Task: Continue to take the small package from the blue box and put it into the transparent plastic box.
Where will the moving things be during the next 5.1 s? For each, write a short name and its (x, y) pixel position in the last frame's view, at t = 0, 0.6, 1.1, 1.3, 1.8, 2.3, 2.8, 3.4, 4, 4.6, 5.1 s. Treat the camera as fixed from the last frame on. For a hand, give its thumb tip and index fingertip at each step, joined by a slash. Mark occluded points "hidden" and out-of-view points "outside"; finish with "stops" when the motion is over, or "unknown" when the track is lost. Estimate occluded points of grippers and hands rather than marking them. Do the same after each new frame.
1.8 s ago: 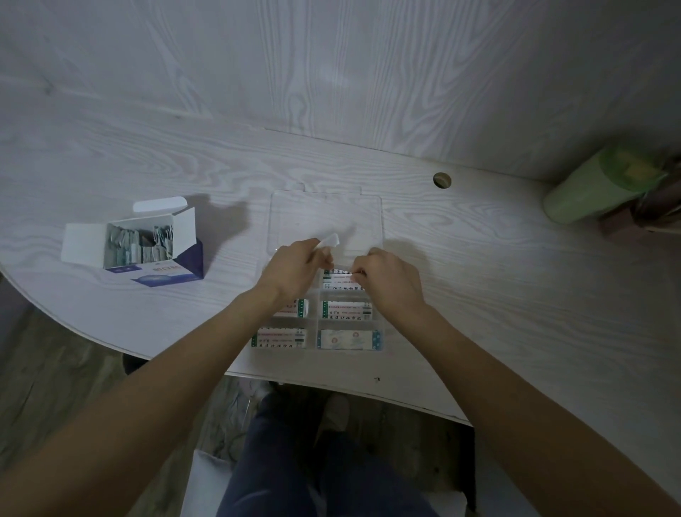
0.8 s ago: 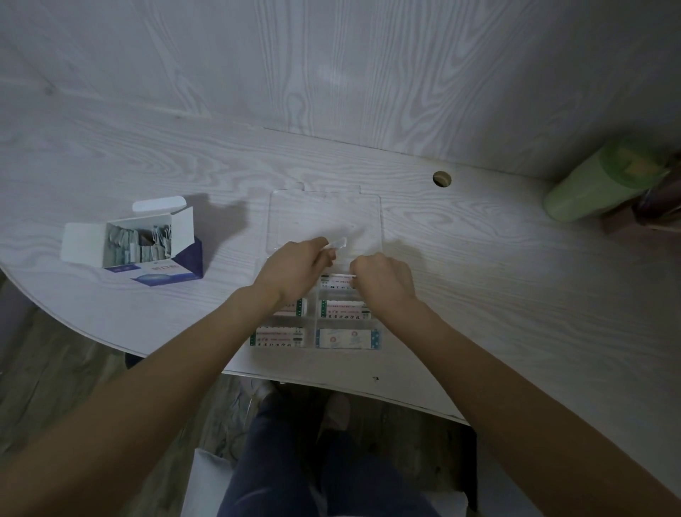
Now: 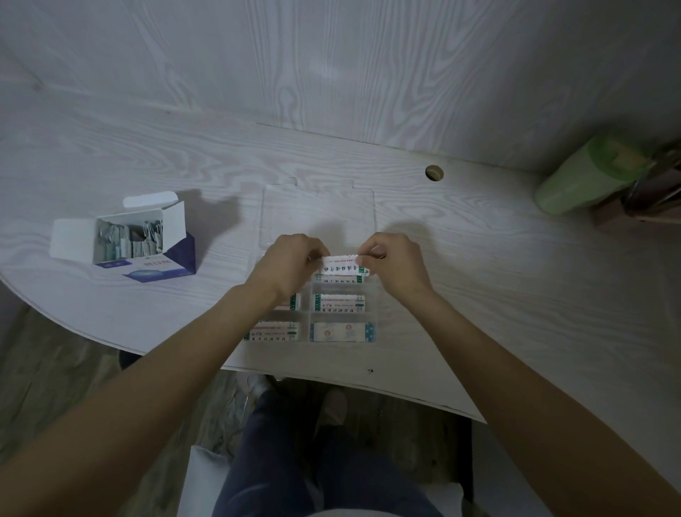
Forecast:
blue and white cardboard box: (139, 247) (139, 247) (139, 247) (139, 247) (139, 247) (135, 251) (153, 253) (156, 259) (159, 250) (144, 246) (132, 242)
bunch of green and white bandage packets: hidden hidden hidden hidden hidden hidden hidden (146, 245) (137, 231) (137, 210) (263, 225)
left hand: (318, 257)/(327, 256) (316, 261)/(321, 259) (314, 261)/(313, 256) (315, 259)/(314, 248) (136, 239)/(119, 192) (114, 267)/(104, 204) (130, 271)/(145, 235) (117, 277)/(135, 256) (113, 271)/(133, 245) (111, 199)/(111, 159) (263, 212)/(288, 225)
right hand: (357, 260)/(357, 259) (357, 267)/(364, 275) (356, 269)/(361, 275) (357, 262)/(366, 275) (186, 213)/(177, 192) (158, 234)/(163, 225) (164, 236)/(160, 222) (148, 251)/(159, 228) (140, 231)/(155, 213) (146, 199)/(140, 199) (277, 218)/(268, 193)

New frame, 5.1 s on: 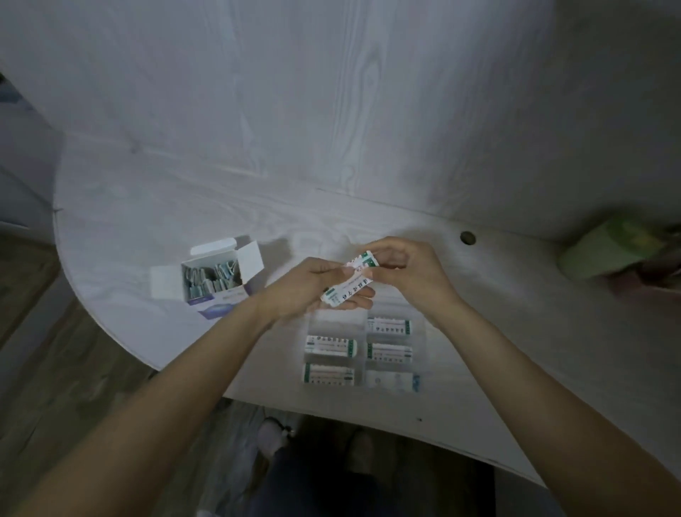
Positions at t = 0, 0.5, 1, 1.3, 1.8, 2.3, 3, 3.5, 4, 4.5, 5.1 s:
bunch of green and white bandage packets: (350, 280) (408, 293) (401, 291) (401, 284) (409, 290) (395, 277) (360, 280) (364, 288) (367, 288) (362, 291) (384, 281)
green and white bandage packet: hidden hidden (414, 312) (415, 303) (420, 307) (419, 304) (403, 311) (388, 325) (386, 326) (380, 326) (398, 328)
left hand: (353, 270)/(368, 281) (406, 288)/(417, 287) (401, 290)/(399, 278) (401, 290)/(396, 277) (413, 294)/(414, 286) (405, 291)/(401, 283) (361, 290)/(360, 284) (362, 293)/(364, 291) (367, 295)/(369, 293) (362, 298)/(365, 296) (389, 288)/(393, 283)
right hand: (363, 275)/(358, 255) (427, 298)/(425, 276) (425, 299)/(424, 285) (429, 294)/(436, 291) (427, 294)/(433, 285) (428, 296)/(442, 299) (420, 310)/(412, 300) (408, 317)/(398, 315) (413, 320)/(398, 317) (403, 316)/(396, 319) (405, 292)/(402, 292)

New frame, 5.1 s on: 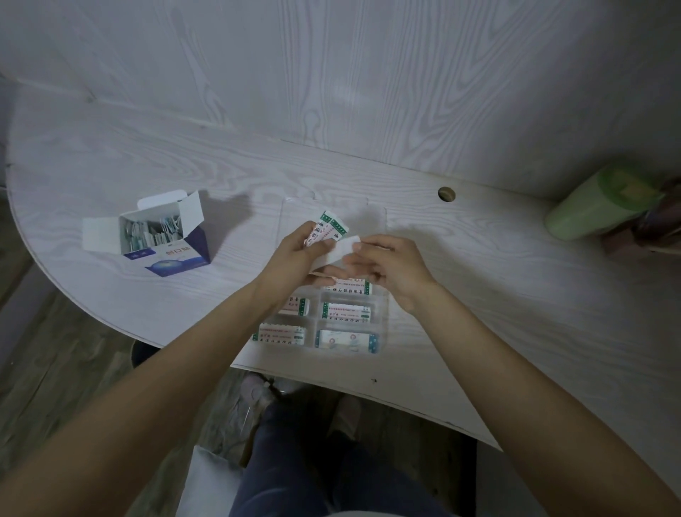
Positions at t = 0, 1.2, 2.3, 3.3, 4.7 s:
bunch of green and white bandage packets: (329, 233) (320, 237) (306, 239) (326, 241) (320, 243)
left hand: (333, 241)/(339, 236) (327, 249)/(329, 241) (306, 242)/(309, 240) (330, 248)/(334, 243) (320, 257)/(323, 254)
right hand: (352, 246)/(351, 246) (340, 252)/(339, 247) (365, 271)/(366, 270) (351, 246)/(347, 248) (355, 257)/(353, 262)

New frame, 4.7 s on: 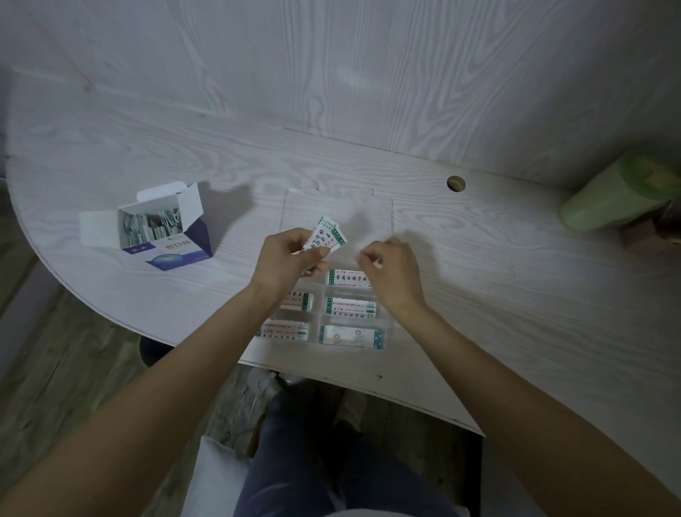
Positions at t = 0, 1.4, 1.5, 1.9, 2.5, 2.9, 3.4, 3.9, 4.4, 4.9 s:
blue and white cardboard box: (162, 235) (162, 235) (162, 235) (162, 235) (162, 235) (162, 235) (155, 231) (152, 236) (144, 236) (159, 245)
bunch of green and white bandage packets: (323, 237) (353, 277) stops
bunch of assorted bandage packets: hidden hidden hidden hidden hidden hidden hidden (167, 215) (158, 197) (178, 200)
left hand: (324, 251)/(326, 248) (334, 261)/(340, 259) (333, 262)/(340, 259) (330, 270)/(331, 262) (329, 268)/(330, 261) (317, 252)/(316, 241) (147, 240)/(137, 196) (136, 247)/(125, 201) (140, 231)/(132, 185) (179, 205)/(174, 167)
right hand: (360, 251)/(358, 256) (368, 271)/(365, 271) (368, 271)/(365, 272) (366, 269)/(369, 272) (361, 272)/(370, 272) (351, 250)/(358, 248) (174, 205)/(166, 193) (155, 217)/(176, 213) (163, 185)/(171, 196) (187, 197)/(185, 202)

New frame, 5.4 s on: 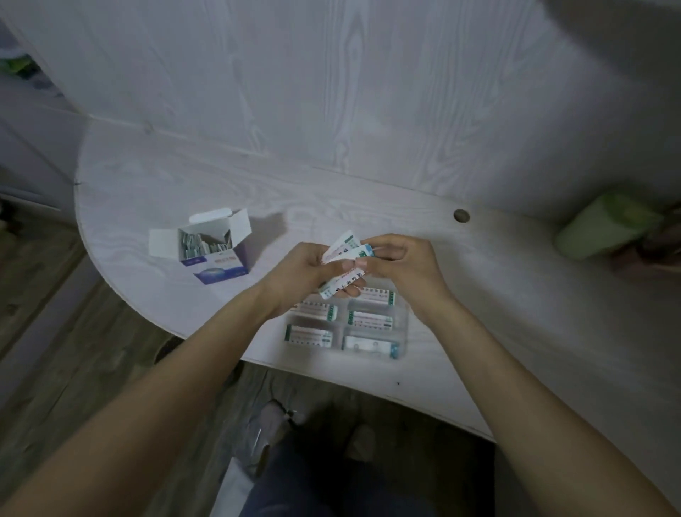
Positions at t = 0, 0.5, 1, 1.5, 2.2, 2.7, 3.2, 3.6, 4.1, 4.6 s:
bunch of assorted bandage packets: (345, 262) (369, 270) (367, 279) (355, 265) (328, 273) (334, 267) (336, 265) (357, 280) (360, 283) (357, 286)
green and white bandage packet: hidden (384, 292) (379, 295) (378, 290) (374, 314) (366, 319) (364, 318) (375, 323) stops
blue and white bandage packet: hidden hidden hidden hidden hidden hidden hidden (358, 296) (369, 280) (370, 283)
left hand: (352, 265)/(361, 267) (373, 276)/(375, 268) (375, 280)/(372, 272) (365, 287)/(363, 274) (338, 293)/(330, 281) (343, 283)/(339, 274) (343, 282)/(341, 273) (368, 281)/(374, 282) (367, 293)/(372, 285) (364, 294)/(370, 286)
right hand: (357, 264)/(360, 247) (395, 283)/(394, 266) (387, 288)/(392, 273) (389, 280)/(388, 282) (386, 303)/(385, 303) (386, 309)/(379, 318) (376, 304)/(372, 308) (370, 276)/(373, 274) (382, 280)/(379, 278) (383, 283)/(379, 279)

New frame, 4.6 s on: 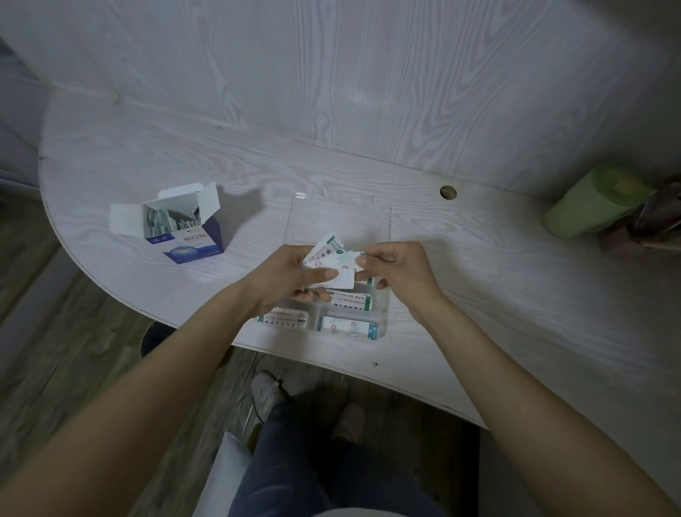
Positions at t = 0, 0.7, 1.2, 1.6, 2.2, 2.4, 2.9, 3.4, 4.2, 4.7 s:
bunch of assorted bandage packets: (329, 264) (313, 261) (319, 279) (313, 278) (319, 274) (338, 276) (342, 276) (332, 276) (316, 265) (319, 267)
blue and white bandage packet: (342, 261) (360, 294) (344, 327) (340, 327) (349, 331) (349, 331) (349, 331) (349, 331) (349, 331) hidden
blue and white bandage packet: hidden hidden hidden hidden hidden hidden (352, 277) (352, 273) (357, 317) (342, 324)
left hand: (337, 273)/(343, 264) (317, 269)/(316, 267) (322, 287)/(323, 285) (316, 285)/(316, 282) (323, 282)/(322, 278) (343, 285)/(343, 276) (346, 277)/(351, 276) (341, 286)/(344, 276) (315, 267)/(319, 263) (319, 271)/(322, 267)
right hand: (358, 262)/(354, 257) (385, 297)/(382, 292) (368, 315)/(362, 318) (371, 318)/(364, 313) (361, 292)/(347, 289) (358, 268)/(351, 270) (367, 277)/(362, 271) (379, 267)/(377, 271) (373, 314)/(372, 311) (363, 313)/(363, 313)

